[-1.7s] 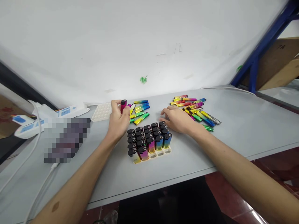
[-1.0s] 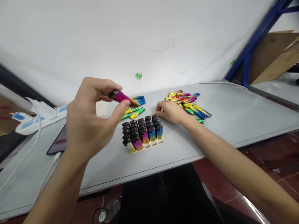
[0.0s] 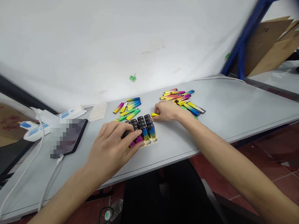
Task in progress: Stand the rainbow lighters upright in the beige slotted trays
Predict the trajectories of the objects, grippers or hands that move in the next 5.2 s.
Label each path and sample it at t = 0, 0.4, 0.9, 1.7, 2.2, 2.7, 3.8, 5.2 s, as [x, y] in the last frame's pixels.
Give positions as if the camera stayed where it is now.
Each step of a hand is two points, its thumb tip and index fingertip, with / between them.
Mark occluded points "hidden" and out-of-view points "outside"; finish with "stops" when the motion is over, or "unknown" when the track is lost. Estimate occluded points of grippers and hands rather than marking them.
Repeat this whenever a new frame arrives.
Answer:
silver and gold lighter: [156, 114] [148, 108] [140, 108] [122, 103] [119, 104] [117, 108] hidden hidden
left hand: [139, 143]/[141, 134] [131, 107]/[133, 106] [136, 113]/[136, 112] [121, 107]/[124, 105] [118, 107]/[122, 108] [115, 103]/[121, 111] [119, 101]/[122, 105] unknown
right hand: [153, 119]/[156, 115] [144, 111]/[145, 107] [142, 110]/[140, 104] [158, 101]/[158, 102] [154, 106]/[150, 106] [151, 108]/[151, 107] [151, 111]/[151, 108] [153, 101]/[151, 98]

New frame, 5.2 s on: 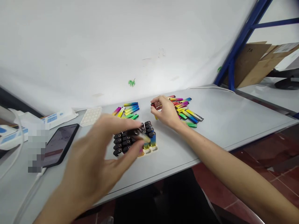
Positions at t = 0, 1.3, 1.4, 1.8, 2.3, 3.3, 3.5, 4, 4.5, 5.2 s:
red and gold lighter: [155, 111] [152, 112] [151, 112] [144, 111] [120, 107] [119, 110] [119, 110] [121, 99] [160, 139] hidden
pile of loose rainbow lighters: [184, 111] [184, 111] [184, 111] [184, 111] [184, 111] [184, 111] [184, 111] [184, 111] [182, 107] [177, 109]
right hand: [153, 107]/[151, 104] [150, 110]/[148, 107] [150, 110]/[148, 107] [148, 108]/[147, 104] [157, 110]/[158, 106] [151, 117]/[151, 114] [151, 117]/[150, 114] [151, 117]/[151, 114] [160, 105]/[161, 102] [161, 102]/[168, 97]

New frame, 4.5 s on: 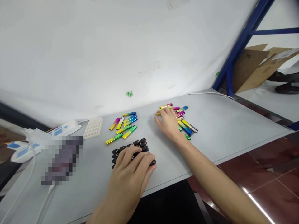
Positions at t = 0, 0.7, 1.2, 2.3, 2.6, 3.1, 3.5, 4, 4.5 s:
red and gold lighter: [166, 106] [166, 106] [166, 106] [165, 106] [165, 104] [126, 132] [120, 128] [109, 133] [103, 132]
pile of loose rainbow lighters: [178, 119] [174, 120] [174, 121] [173, 124] stops
left hand: [151, 164]/[157, 161] [143, 162]/[148, 155] [146, 161]/[149, 154] [119, 129]/[122, 126] [120, 128]/[122, 127] [129, 134]/[130, 126] [124, 128]/[125, 129] [102, 122]/[116, 132] [102, 124]/[107, 126]
right hand: [156, 118]/[158, 113] [157, 113]/[165, 106] [154, 117]/[159, 110] [169, 106]/[165, 103] [168, 105]/[166, 104] [130, 133]/[128, 128] [138, 126]/[135, 126] [142, 124]/[140, 125] [142, 124]/[139, 125]

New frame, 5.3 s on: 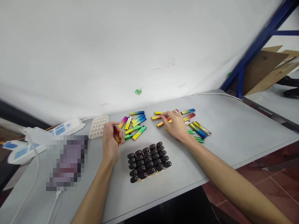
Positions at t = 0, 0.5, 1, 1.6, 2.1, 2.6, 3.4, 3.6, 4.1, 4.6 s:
red and gold lighter: [116, 134] [127, 127] [135, 141] [90, 134] [61, 129] [84, 144] [122, 168] [127, 155] [131, 158] [132, 158]
beige slotted tray filled with lighters: [149, 163] [149, 163] [149, 163] [149, 165] [115, 161] [92, 138] [95, 128] stops
beige slotted tray: [98, 127] [98, 127] [98, 127] [99, 126] [79, 120] [106, 138] [147, 167] stops
left hand: [113, 124]/[118, 126] [129, 130]/[130, 123] [130, 144]/[128, 134] [109, 128]/[98, 127] [87, 125]/[73, 125] unknown
right hand: [163, 117]/[160, 118] [167, 119]/[166, 120] [163, 122]/[162, 125] [157, 178]/[151, 144] [121, 175]/[123, 144] [94, 147]/[102, 130] [143, 142]/[143, 141] [156, 131]/[155, 132] [169, 122]/[167, 123] [168, 132]/[168, 129]

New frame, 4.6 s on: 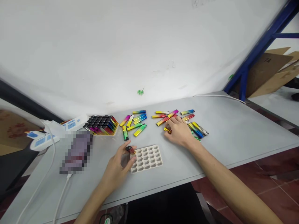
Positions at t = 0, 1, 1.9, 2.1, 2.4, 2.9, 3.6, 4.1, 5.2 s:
magenta and gold lighter: [170, 132] [157, 129] [120, 123] [114, 127] [117, 128] [118, 128] [114, 121] [135, 146] [137, 148]
green and gold lighter: [140, 130] [140, 130] [140, 130] [140, 130] [140, 130] [140, 130] [144, 132] [144, 134] [137, 123]
left hand: [133, 157]/[130, 142] [118, 132]/[121, 130] [120, 121]/[123, 123] [111, 119]/[119, 129] [118, 122]/[120, 127] [118, 122]/[120, 126] [116, 119]/[119, 116] [136, 149]/[138, 143] [140, 127]/[137, 130]
right hand: [166, 131]/[167, 128] [159, 132]/[158, 128] [152, 122]/[150, 121] [153, 122]/[151, 124] [147, 129]/[145, 130] [146, 132]/[145, 131] [148, 133]/[145, 128] [149, 133]/[145, 130] [152, 122]/[151, 119]

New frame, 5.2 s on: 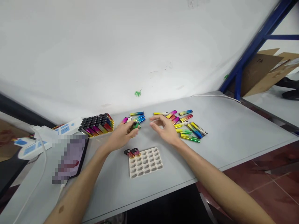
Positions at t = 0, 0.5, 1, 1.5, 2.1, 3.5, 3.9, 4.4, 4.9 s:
green and gold lighter: [135, 126] [120, 131] [117, 131] [118, 131] [145, 142] [142, 151] stops
red and gold lighter: hidden [152, 129] [153, 129] [154, 129] [152, 127] [139, 128] [116, 127] [114, 132] [113, 132]
pile of loose rainbow lighters: [183, 124] [183, 124] [183, 124] [183, 124] [183, 124] [183, 124] [182, 124] [178, 123] [172, 120]
left hand: [138, 130]/[136, 133] [119, 122]/[123, 134] [117, 123]/[121, 133] [117, 122]/[122, 130] [147, 144]/[149, 139] [137, 125]/[137, 128] [119, 125]/[119, 123] [113, 123]/[118, 130] [113, 123]/[117, 127]
right hand: [151, 124]/[150, 121] [151, 129]/[151, 128] [150, 130]/[149, 127] [149, 131]/[151, 131] [155, 128]/[153, 127] [143, 135]/[142, 131] [165, 117]/[173, 111] [166, 113]/[170, 107] [171, 122]/[177, 116]

